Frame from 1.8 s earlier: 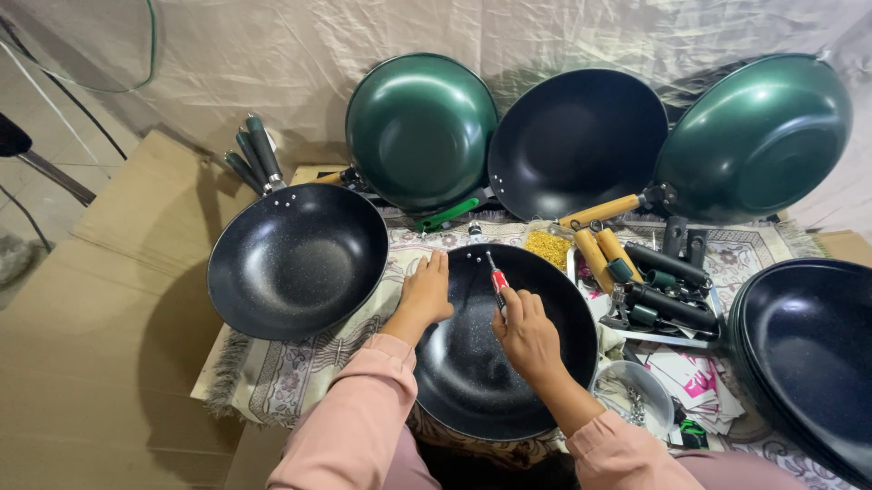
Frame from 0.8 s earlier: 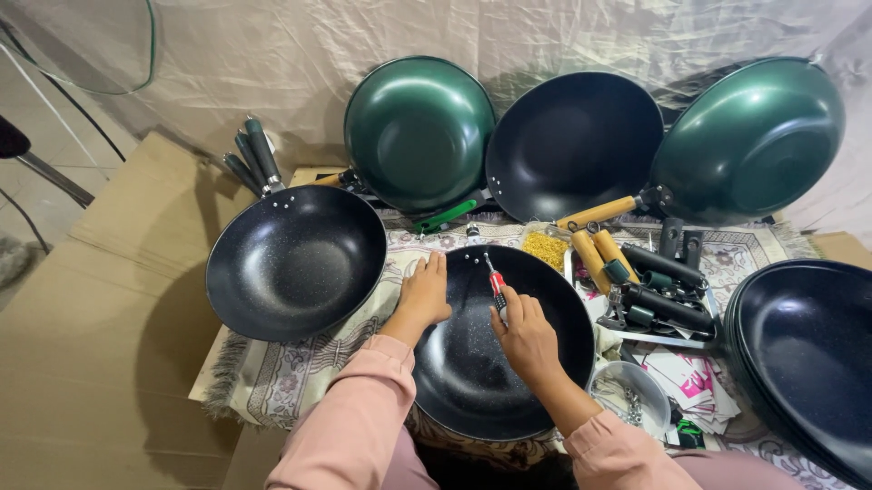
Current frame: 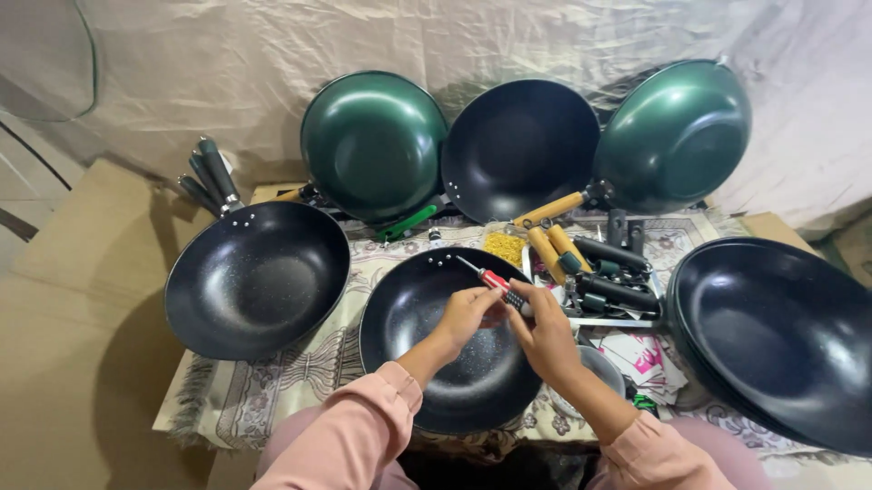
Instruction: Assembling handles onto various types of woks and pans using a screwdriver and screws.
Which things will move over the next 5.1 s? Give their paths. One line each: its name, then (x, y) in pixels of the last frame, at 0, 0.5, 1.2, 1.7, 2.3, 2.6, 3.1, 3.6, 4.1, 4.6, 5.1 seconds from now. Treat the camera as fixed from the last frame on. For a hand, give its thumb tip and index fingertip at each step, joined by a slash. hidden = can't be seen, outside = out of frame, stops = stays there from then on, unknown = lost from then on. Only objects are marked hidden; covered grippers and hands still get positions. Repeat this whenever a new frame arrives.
black speckled wok: (452, 340) (452, 340) (455, 339) (454, 338) (449, 334) (448, 333) (445, 329) (441, 328) stops
red and black screwdriver: (495, 282) (550, 285) (558, 284) (554, 286) (546, 292) (550, 287) stops
left hand: (499, 289)/(506, 301) (560, 311)/(550, 292) (555, 312)/(550, 281) (552, 330)/(554, 299) (545, 357)/(554, 331) (541, 370)/(559, 338) (522, 392)/(536, 338) (534, 358)/(526, 329) (531, 378)/(522, 372) (499, 393)/(494, 392) (519, 371)/(507, 363)
right hand: (507, 308)/(511, 282) (553, 310)/(563, 290) (559, 309)/(569, 288) (556, 312)/(565, 286) (557, 313)/(562, 302) (550, 305)/(564, 296) (535, 310)/(533, 294) (534, 322)/(534, 318) (541, 308)/(550, 280) (544, 315)/(547, 297) (556, 316)/(550, 294)

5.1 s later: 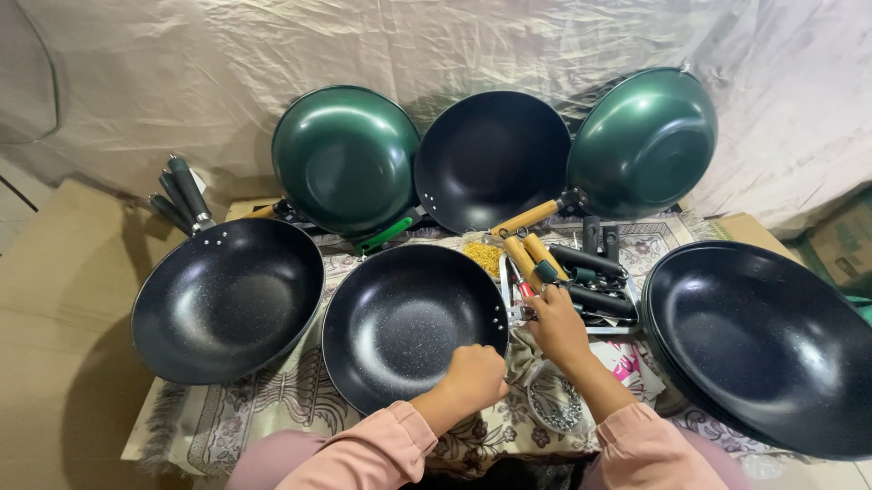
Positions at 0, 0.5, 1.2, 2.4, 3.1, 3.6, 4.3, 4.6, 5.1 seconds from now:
black handle grip: (599, 301) (599, 301) (581, 290) (573, 299) (567, 286) (523, 297) (503, 325) (508, 312) (525, 323)
left hand: (497, 381)/(485, 374) (502, 363)/(493, 361) (563, 294)/(566, 286) (562, 291)/(566, 282) (559, 305)/(569, 271) (523, 327)/(522, 282) (495, 327)/(506, 296) (509, 328)/(511, 299) (522, 330)/(509, 302)
right hand: (533, 324)/(527, 302) (535, 323)/(528, 309) (584, 304)/(580, 286) (584, 298)/(574, 281) (580, 301)/(580, 278) (531, 306)/(524, 279) (508, 334)/(505, 312) (513, 322)/(522, 296) (531, 295)/(537, 279)

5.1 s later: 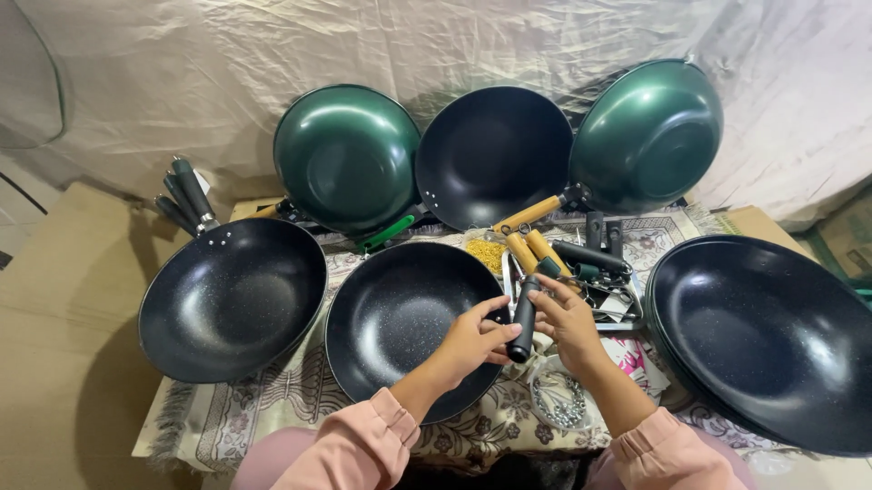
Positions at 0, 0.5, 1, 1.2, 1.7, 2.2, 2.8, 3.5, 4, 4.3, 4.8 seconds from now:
black handle grip: (523, 321) (522, 321) (518, 322) (517, 322) (521, 324) (571, 293) (568, 313) (566, 306) (562, 308) (560, 309) (555, 310)
left hand: (520, 329)/(507, 300) (520, 322)/(509, 303) (515, 339)/(503, 293) (516, 327)/(513, 286) (528, 321)/(515, 297) (520, 332)/(516, 312) (530, 325)/(528, 303) stops
right hand: (529, 294)/(536, 277) (525, 294)/(527, 285) (513, 318)/(519, 292) (513, 323)/(511, 295) (516, 335)/(510, 301) (564, 311)/(565, 286) (564, 327)/(557, 304) (565, 322)/(560, 300) (561, 323)/(555, 302) (559, 318)/(556, 301) (552, 318)/(549, 302)

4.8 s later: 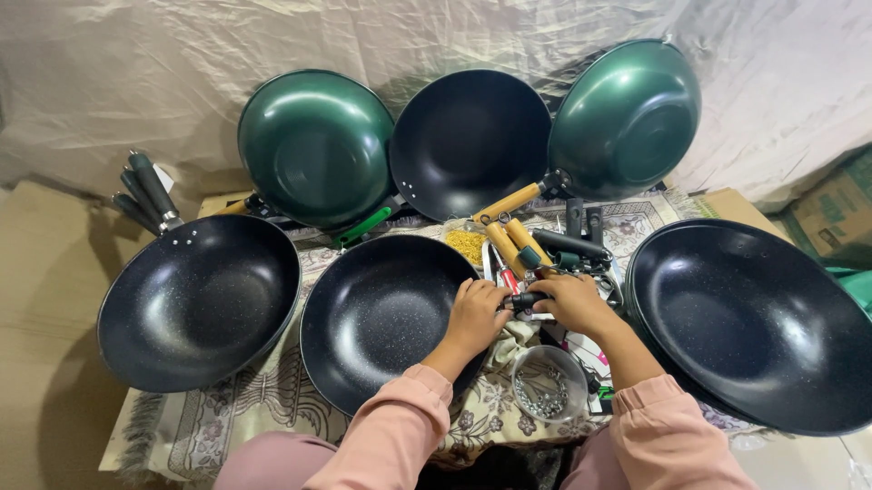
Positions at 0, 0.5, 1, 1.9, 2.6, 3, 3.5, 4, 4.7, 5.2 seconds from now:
black handle grip: (537, 299) (533, 301) (535, 304) (543, 303) (555, 300) (546, 306) stops
left hand: (509, 313)/(511, 292) (519, 315)/(516, 289) (520, 316)/(515, 296) (523, 321)/(516, 279) (530, 293)/(517, 284) (518, 264)/(518, 247) (526, 262)/(521, 259) (526, 262)/(522, 258) (527, 262)/(526, 258) (512, 251)/(508, 237)
right hand: (534, 309)/(530, 292) (526, 313)/(522, 294) (536, 328)/(531, 299) (573, 321)/(563, 290) (569, 270)/(568, 270) (583, 283)/(574, 278) (575, 286)/(571, 280) (573, 285)/(572, 280) (563, 279)/(564, 278) (545, 256)/(549, 257)

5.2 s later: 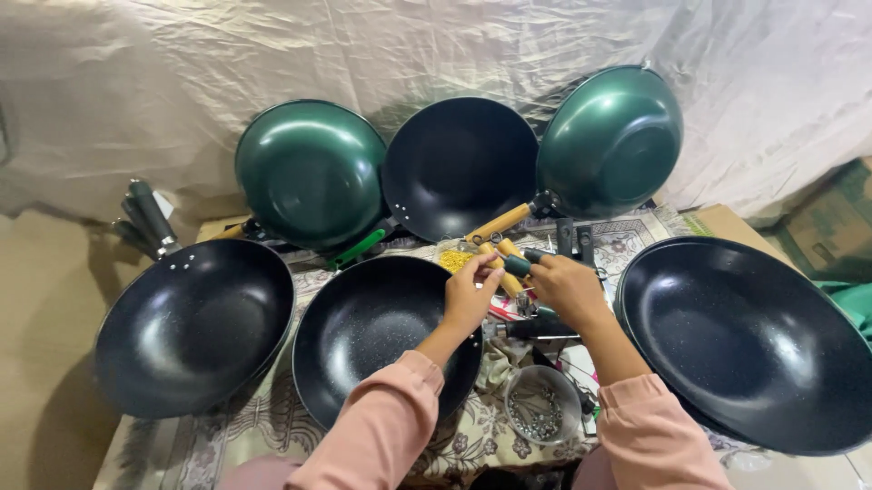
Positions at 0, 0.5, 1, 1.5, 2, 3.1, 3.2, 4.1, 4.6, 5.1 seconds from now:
black handle grip: (542, 327) (542, 327) (542, 327) (542, 327) (542, 327) (532, 315) (529, 310) (526, 296) stops
hanging bolt with green end cap: (516, 265) (467, 311) (463, 324) (466, 308) (521, 304) (624, 276) (629, 275) (636, 280) (578, 288) (576, 288)
left hand: (502, 271)/(498, 258) (454, 306)/(454, 303) (408, 300)/(423, 304) (386, 292)/(401, 295) (452, 308)/(461, 304) (515, 331)/(500, 316) (512, 327)/(498, 311) (510, 317)/(497, 301) stops
right hand: (535, 276)/(539, 277) (485, 318)/(487, 313) (492, 332)/(481, 314) (502, 313)/(500, 299) (547, 289)/(541, 286) (653, 259)/(642, 265) (659, 259)/(648, 264) (663, 262)/(654, 267) (644, 258)/(631, 270) (612, 260)/(603, 271)

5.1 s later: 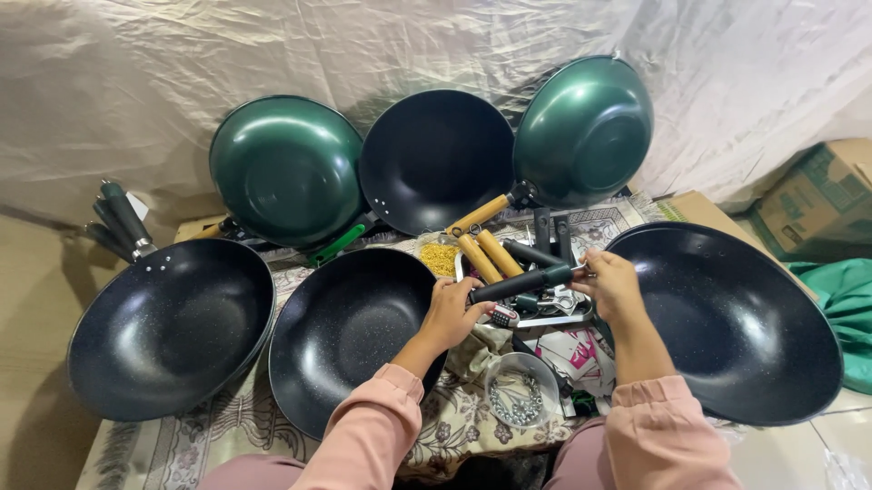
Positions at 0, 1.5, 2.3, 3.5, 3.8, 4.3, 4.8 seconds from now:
hanging bolt with green end cap: (557, 275) (554, 284) (541, 289) stops
left hand: (493, 308)/(481, 292) (494, 312)/(484, 296) (512, 313)/(499, 288) (545, 304)/(534, 281) stops
right hand: (592, 246)/(583, 257) (550, 304)/(549, 276) (550, 310)/(549, 282) (582, 278)/(571, 275) (573, 282)/(568, 281) (577, 281)/(563, 275) (565, 294)/(563, 286)

